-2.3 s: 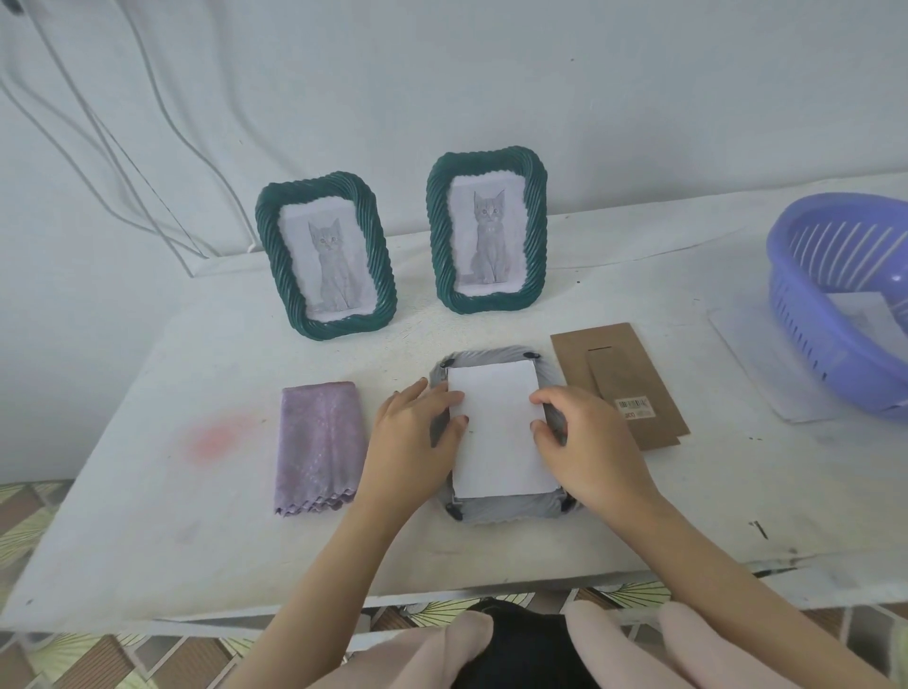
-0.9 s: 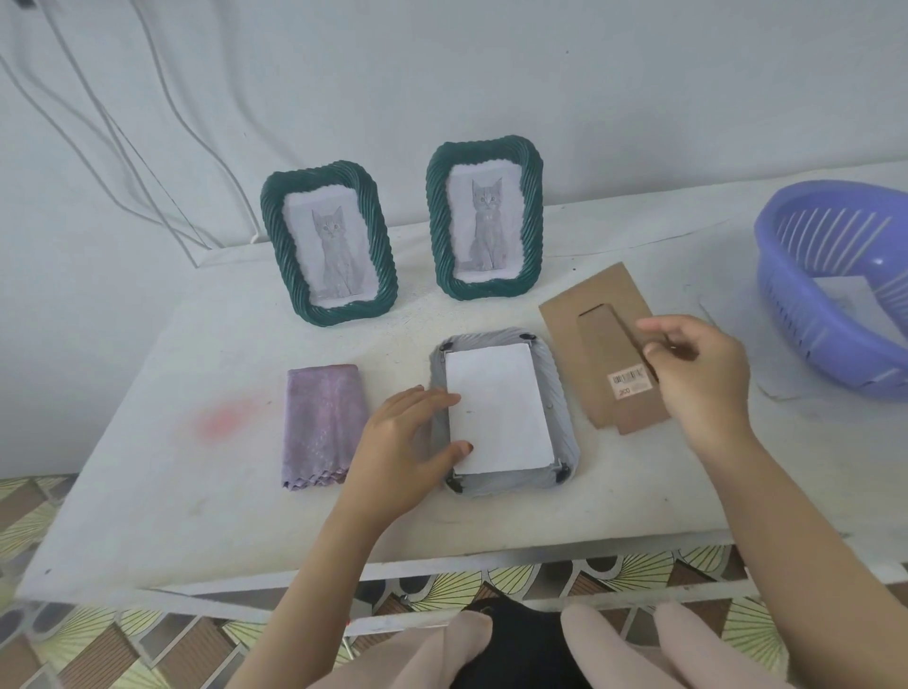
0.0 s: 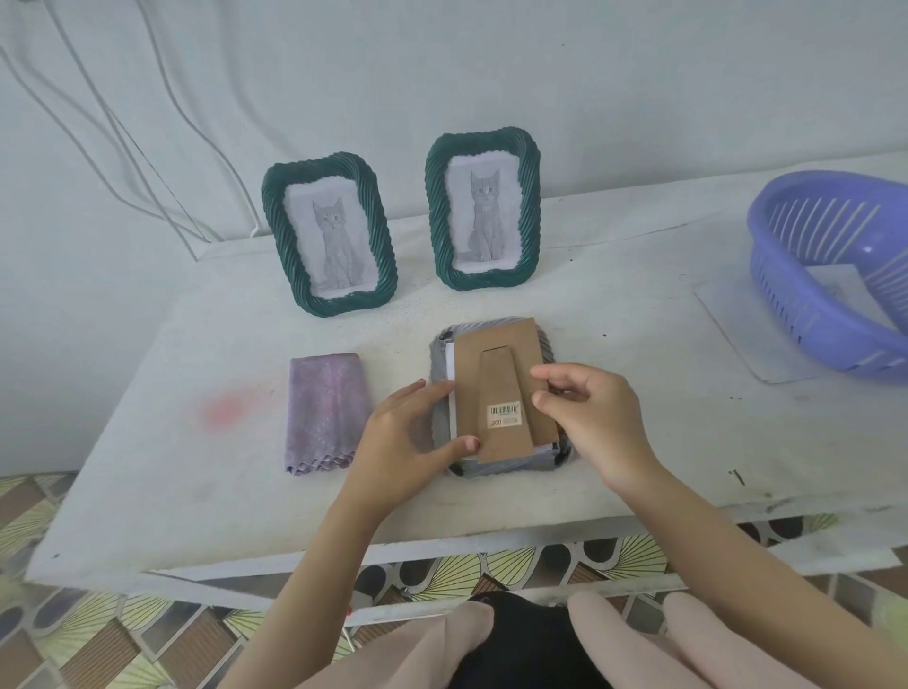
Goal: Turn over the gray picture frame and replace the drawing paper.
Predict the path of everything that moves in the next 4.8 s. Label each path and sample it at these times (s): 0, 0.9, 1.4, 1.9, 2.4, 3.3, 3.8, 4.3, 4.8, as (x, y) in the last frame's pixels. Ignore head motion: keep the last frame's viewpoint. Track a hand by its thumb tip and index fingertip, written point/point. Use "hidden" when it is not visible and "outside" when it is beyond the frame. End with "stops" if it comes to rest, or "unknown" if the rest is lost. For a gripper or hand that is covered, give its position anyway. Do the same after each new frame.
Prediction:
left hand: (480, 437)/(454, 376) (476, 433)/(455, 377) (473, 435)/(453, 373) (456, 378)/(451, 351) (496, 394)/(447, 317) (495, 393)/(464, 329) (478, 429)/(492, 391) (468, 460)/(495, 399) (469, 454)/(484, 406)
right hand: (536, 392)/(530, 364) (532, 395)/(520, 363) (544, 403)/(534, 357) (535, 368)/(529, 338) (498, 385)/(524, 313) (501, 383)/(518, 320) (532, 443)/(504, 393) (548, 456)/(506, 413) (549, 450)/(518, 402)

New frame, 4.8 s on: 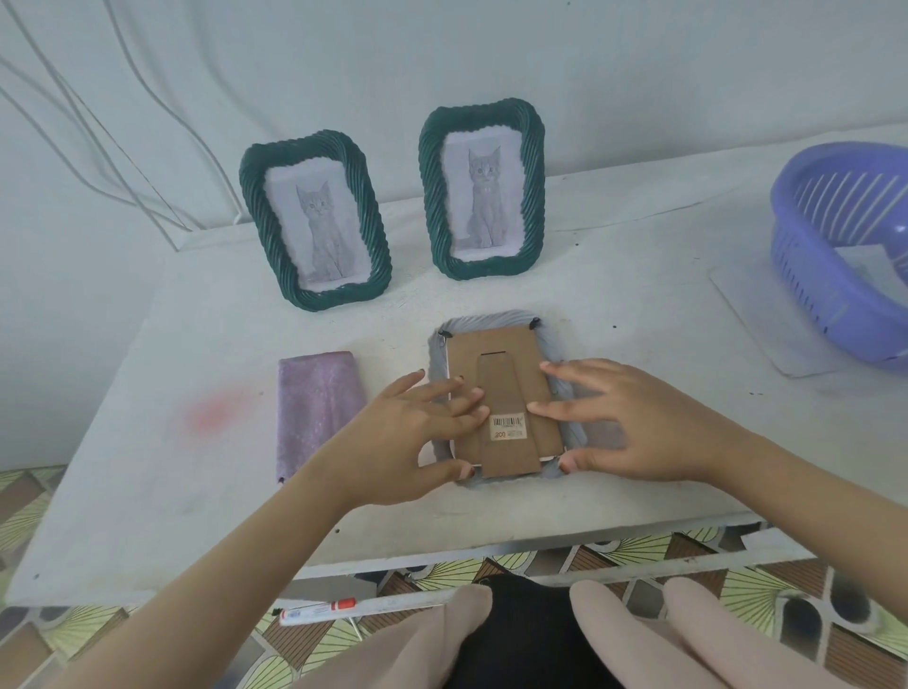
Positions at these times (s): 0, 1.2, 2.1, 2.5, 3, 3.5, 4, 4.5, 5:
gray picture frame: (502, 396) (503, 398) (462, 364) (497, 376) (498, 393) (497, 397) stops
brown cardboard frame backing: (502, 398) (503, 400) (458, 340) hidden hidden hidden hidden hidden hidden
folded purple cloth: (318, 411) (318, 411) (318, 411) (318, 411) (318, 411) (328, 414) (367, 401) (495, 403) (499, 370)
left hand: (473, 463)/(487, 408) (464, 447)/(487, 405) (479, 336)/(469, 285) (435, 369)/(444, 320) (437, 401)/(435, 364) (318, 407)/(314, 364) (362, 379)/(347, 336) (456, 405)/(425, 342) (471, 469)/(443, 375)
right hand: (559, 459)/(524, 405) (560, 443)/(533, 406) (601, 333)/(546, 322) (557, 371)/(564, 327) (548, 385)/(549, 351) (552, 386)/(546, 358) (538, 382)/(528, 338) (523, 384)/(498, 343) (488, 401)/(482, 353)

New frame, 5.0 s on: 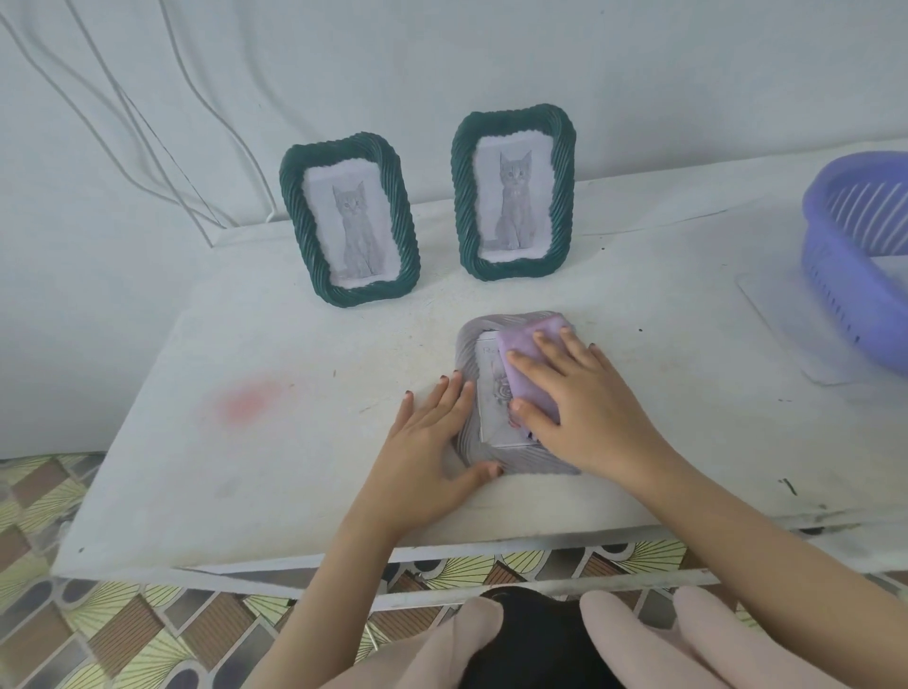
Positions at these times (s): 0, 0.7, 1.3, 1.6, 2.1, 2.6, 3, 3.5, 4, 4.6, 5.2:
gray picture frame: (519, 395) (521, 394) (519, 388) (523, 391) (524, 389) (527, 391) (524, 390) (556, 360) (626, 316) (714, 219) (739, 93)
folded purple cloth: (533, 367) (532, 377) (556, 437) (530, 362) (545, 435) (641, 355) (663, 285) stops
left hand: (500, 463)/(472, 372) (501, 463)/(474, 373) (503, 460)/(473, 374) (504, 459)/(474, 375) (506, 460)/(476, 374) (506, 461)/(477, 373) (511, 451)/(466, 356) (489, 395)/(482, 348) (549, 327)/(559, 265) (623, 235)/(649, 163) (646, 126)/(670, 31)
right hand: (517, 398)/(510, 352) (530, 396)/(504, 368) (557, 448)/(524, 414) (519, 366)/(510, 337) (582, 463)/(524, 430) (623, 376)/(625, 344) (561, 394)/(573, 339) (592, 373)/(602, 309) (702, 296)/(727, 235) (856, 156)/(855, 101) (907, 10)/outside

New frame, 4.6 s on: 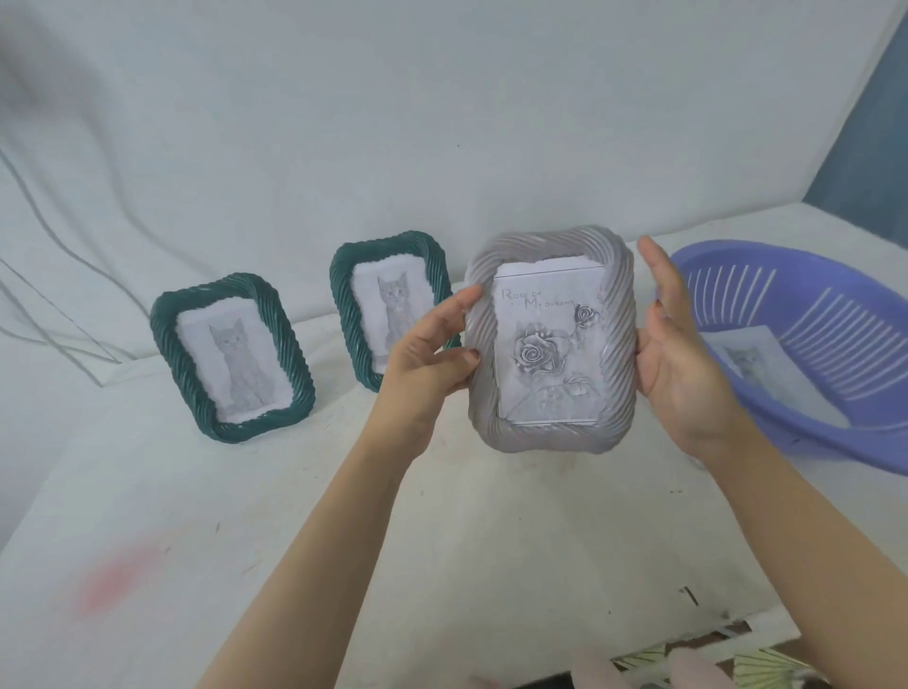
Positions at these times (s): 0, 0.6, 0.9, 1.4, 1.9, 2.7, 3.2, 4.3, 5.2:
gray picture frame: (550, 341) (556, 220) (543, 221) (531, 250) (539, 262) (547, 273) (549, 281) stops
folded purple cloth: (556, 376) (556, 376) (556, 376) (556, 376) (556, 376) (545, 395) (521, 424) (374, 480) (233, 561)
left hand: (476, 360)/(485, 293) (484, 255)/(484, 179) (482, 253)/(482, 180) (479, 285)/(480, 215) (494, 292)/(489, 225) (517, 394)/(499, 365) (513, 410)/(499, 404) (364, 490)/(359, 432) (434, 517)/(440, 476)
right hand: (640, 288)/(633, 238) (662, 159)/(629, 117) (599, 178)/(584, 142) (569, 208)/(562, 180) (577, 230)/(576, 195) (587, 244)/(589, 210) (590, 256)/(592, 220) (573, 420)/(556, 394) (597, 447)/(581, 417)

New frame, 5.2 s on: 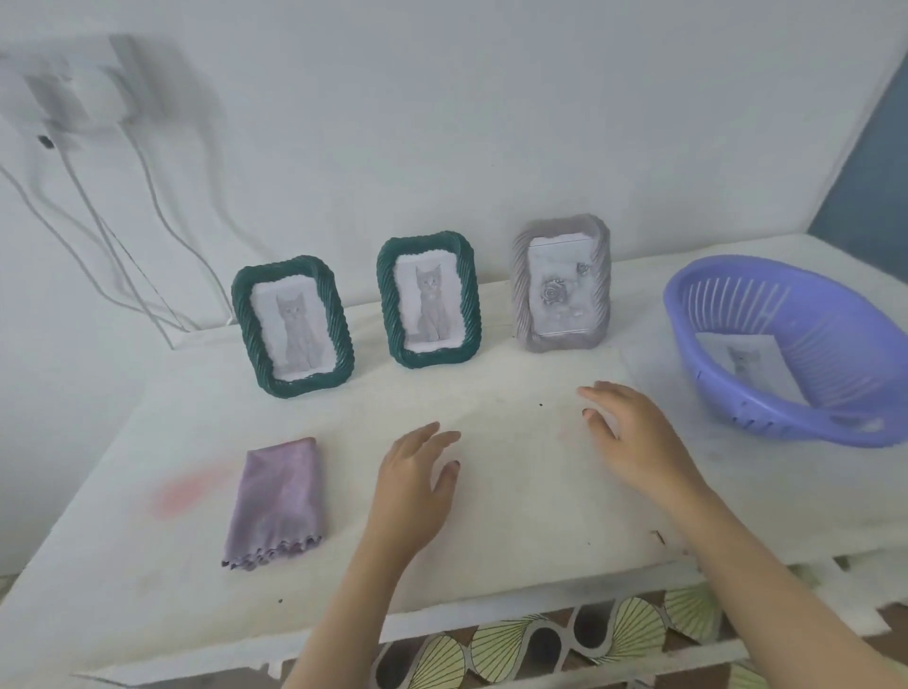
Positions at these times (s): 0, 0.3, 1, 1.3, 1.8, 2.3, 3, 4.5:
purple plastic basket: (783, 349) (783, 349) (817, 339) (826, 339) (837, 338) (852, 335) (863, 334) outside
rose drawing paper with translucent sheets: (664, 389) (664, 389) (664, 389) (664, 389) (678, 393) (679, 390) (674, 384) (668, 339)
left hand: (450, 458)/(457, 428) (537, 452)/(533, 427) (664, 361)/(638, 323) (659, 378)/(639, 328) (657, 380)/(630, 333) (654, 376)/(646, 332) (643, 379)/(655, 321) (658, 335)/(678, 310)
right hand: (589, 414)/(578, 391) (721, 394)/(695, 369) (778, 365)/(741, 348) (787, 366)/(751, 347) (796, 359)/(757, 343) (807, 357)/(769, 340) (803, 360)/(768, 340) (728, 340)/(802, 263)

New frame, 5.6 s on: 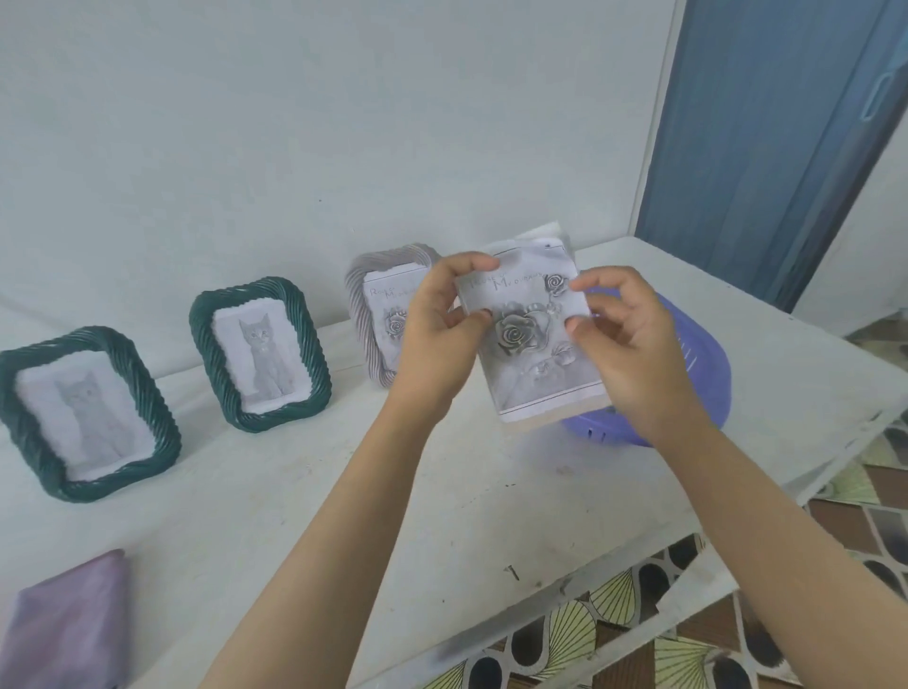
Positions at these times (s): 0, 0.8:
purple plastic basket: (655, 367) (616, 349)
rose drawing paper with translucent sheets: (533, 328) (611, 377)
left hand: (482, 320)/(496, 266) (559, 406)/(547, 357)
right hand: (572, 318)/(572, 290) (637, 363)/(623, 352)

